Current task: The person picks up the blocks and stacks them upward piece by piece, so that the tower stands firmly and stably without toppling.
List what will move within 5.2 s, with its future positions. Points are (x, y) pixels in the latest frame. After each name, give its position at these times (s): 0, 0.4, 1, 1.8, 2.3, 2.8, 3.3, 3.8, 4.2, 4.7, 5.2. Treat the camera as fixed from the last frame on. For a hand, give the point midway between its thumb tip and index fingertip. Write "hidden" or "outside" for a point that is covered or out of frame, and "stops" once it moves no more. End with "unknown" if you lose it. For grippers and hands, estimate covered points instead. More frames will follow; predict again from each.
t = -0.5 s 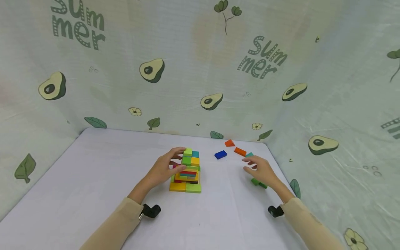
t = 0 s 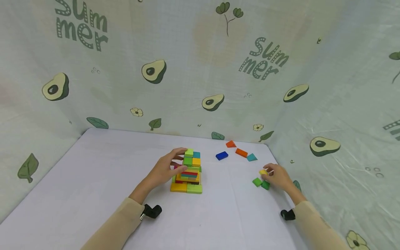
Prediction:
yellow square block: (263, 172) (262, 172) (233, 159) (197, 154) stops
bright green square block: (257, 182) (257, 182) (257, 182) (257, 182) (257, 182) (257, 182) (257, 182) (257, 182) (256, 181) (244, 171) (214, 164)
right hand: (266, 174) (267, 174) (236, 161) (199, 156) (199, 156) (200, 155) (229, 167) (256, 180) (258, 184) (246, 174) (215, 166)

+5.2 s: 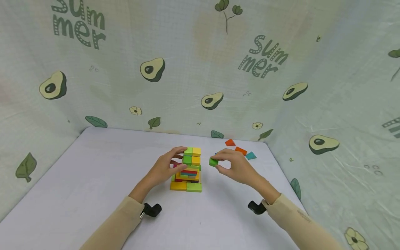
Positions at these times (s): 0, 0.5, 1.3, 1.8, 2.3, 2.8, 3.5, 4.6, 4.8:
bright green square block: (213, 162) (195, 160) (190, 159) (188, 158) stops
dark green square block: (264, 182) (264, 182) (264, 182) (264, 182) (264, 182) (264, 182) (264, 182) (215, 161) (205, 158)
right hand: (215, 165) (195, 163) (194, 164) (191, 163) (191, 163) (215, 163) (264, 182) (216, 165) (205, 162)

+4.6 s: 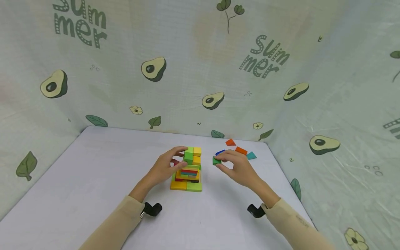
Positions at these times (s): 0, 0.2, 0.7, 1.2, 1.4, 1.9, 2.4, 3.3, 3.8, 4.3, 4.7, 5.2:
dark green square block: (216, 161) (206, 158) (198, 158) stops
blue rectangular block: (220, 152) (220, 152) (220, 152) (220, 152) (220, 152) (220, 152) (220, 152) (221, 156) (217, 150) (202, 145) (194, 148) (194, 148)
right hand: (217, 165) (206, 162) (198, 161) (198, 161) (197, 161) (199, 160) (224, 151) (226, 159) (221, 153) (206, 149) (198, 152) (197, 152)

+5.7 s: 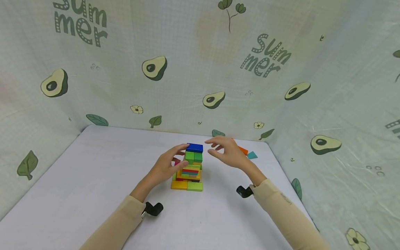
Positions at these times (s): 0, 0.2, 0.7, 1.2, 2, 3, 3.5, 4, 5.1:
orange rectangular block: (244, 151) (244, 151) (244, 151) (242, 150) (234, 153) (203, 155) (196, 155) stops
right hand: (208, 149) (221, 149) (241, 153) (243, 153) (236, 156) (203, 159) (197, 160) stops

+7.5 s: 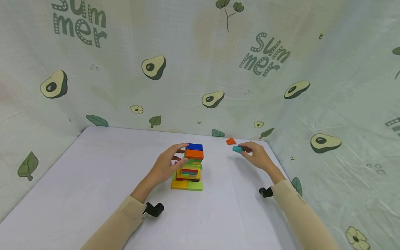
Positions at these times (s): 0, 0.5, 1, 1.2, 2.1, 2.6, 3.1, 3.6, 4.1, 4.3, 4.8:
teal triangular block: (238, 149) (207, 144) (195, 145) stops
orange triangular block: (231, 142) (231, 142) (231, 142) (231, 142) (231, 142) (231, 142) (230, 142) (230, 146) (229, 151) (226, 150) (212, 147)
right hand: (242, 151) (211, 145) (199, 146) (198, 145) (214, 141) (233, 145) (233, 145) (233, 148) (233, 153) (229, 152) (218, 148)

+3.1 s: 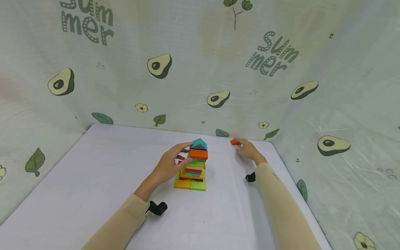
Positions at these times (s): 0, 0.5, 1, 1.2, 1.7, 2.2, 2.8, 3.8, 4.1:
orange triangular block: (235, 142) (236, 147) (235, 151) (231, 150) (219, 146) (207, 150) (202, 152) stops
right hand: (238, 145) (238, 148) (237, 153) (234, 152) (223, 148) (210, 151) (206, 154) stops

